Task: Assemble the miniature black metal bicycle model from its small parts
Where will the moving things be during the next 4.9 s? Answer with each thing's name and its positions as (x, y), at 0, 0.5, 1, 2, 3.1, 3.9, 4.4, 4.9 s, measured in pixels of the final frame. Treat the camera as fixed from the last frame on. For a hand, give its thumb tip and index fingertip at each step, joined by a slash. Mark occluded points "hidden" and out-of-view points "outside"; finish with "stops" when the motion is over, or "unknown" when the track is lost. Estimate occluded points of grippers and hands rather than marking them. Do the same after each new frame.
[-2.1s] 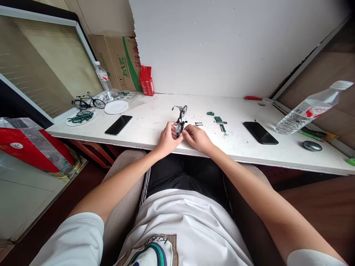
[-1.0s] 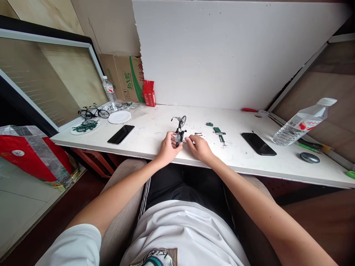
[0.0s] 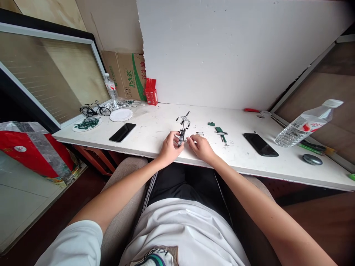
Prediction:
left hand: (183, 143)/(179, 135) (182, 143)/(178, 136) (182, 143)/(178, 136) (183, 145)/(180, 135) (184, 146)/(181, 137) (183, 143)/(179, 137) (186, 146)/(183, 140) (187, 150)/(187, 139)

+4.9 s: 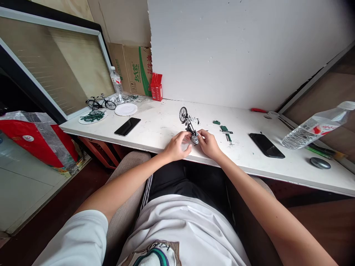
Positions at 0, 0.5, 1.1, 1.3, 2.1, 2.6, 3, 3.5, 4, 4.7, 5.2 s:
miniature black bicycle model: (189, 126) (188, 127) (189, 128) (187, 127) (190, 121) (183, 124) (180, 123) (178, 124) (182, 125) stops
left hand: (192, 147)/(192, 136) (191, 141)/(190, 137) (191, 141)/(189, 138) (189, 139)/(188, 138) (191, 135)/(186, 130) (190, 134)/(189, 134) (187, 132)/(186, 133) (184, 131)/(184, 132) (184, 133)/(186, 135) (184, 132)/(183, 135) (184, 135)/(182, 134)
right hand: (196, 133)/(196, 138) (195, 134)/(196, 140) (194, 135)/(195, 143) (194, 137)/(194, 145) (194, 133)/(198, 144) (193, 135)/(195, 143) (193, 137)/(193, 140) (194, 135)/(192, 140) (186, 141)/(182, 139) (193, 138)/(189, 138) (189, 140)/(188, 139)

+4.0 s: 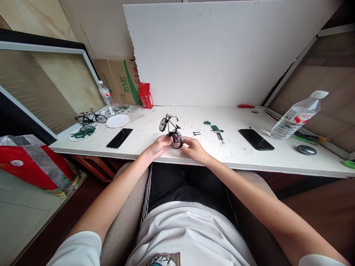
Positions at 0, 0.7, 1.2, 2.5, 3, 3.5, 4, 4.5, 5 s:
right hand: (177, 146)/(174, 144) (184, 142)/(180, 142) (179, 145)/(179, 143) (181, 141)/(179, 141) (182, 138)/(181, 139) (185, 135)/(183, 138) (198, 136)/(198, 138) (200, 138)/(200, 139) (192, 135)/(191, 133)

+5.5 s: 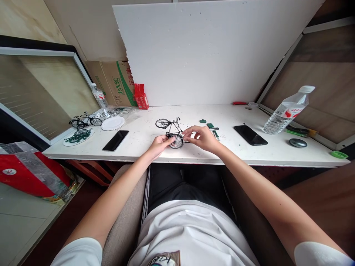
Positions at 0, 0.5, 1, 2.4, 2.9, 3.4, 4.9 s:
right hand: (183, 139)/(183, 138) (183, 138)/(182, 136) (184, 139)/(183, 136) (184, 139)/(180, 139) (183, 138)/(181, 139) (182, 138)/(180, 139) (187, 129)/(186, 131)

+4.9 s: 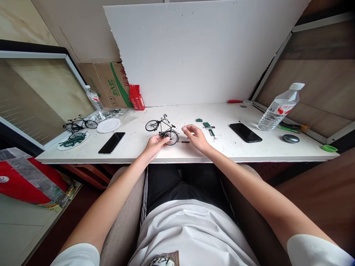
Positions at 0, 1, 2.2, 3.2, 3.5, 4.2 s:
right hand: (183, 128)/(182, 131) (181, 136)/(181, 139) (173, 138)/(174, 140) stops

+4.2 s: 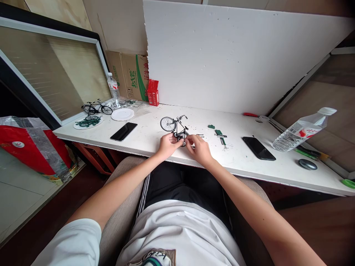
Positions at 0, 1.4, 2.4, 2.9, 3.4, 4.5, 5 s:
right hand: (186, 141)/(185, 141) (189, 137)/(193, 147) (188, 139)/(191, 147) (186, 141)/(191, 147) (187, 141)/(190, 147) (185, 143)/(185, 143) (185, 142)/(186, 143)

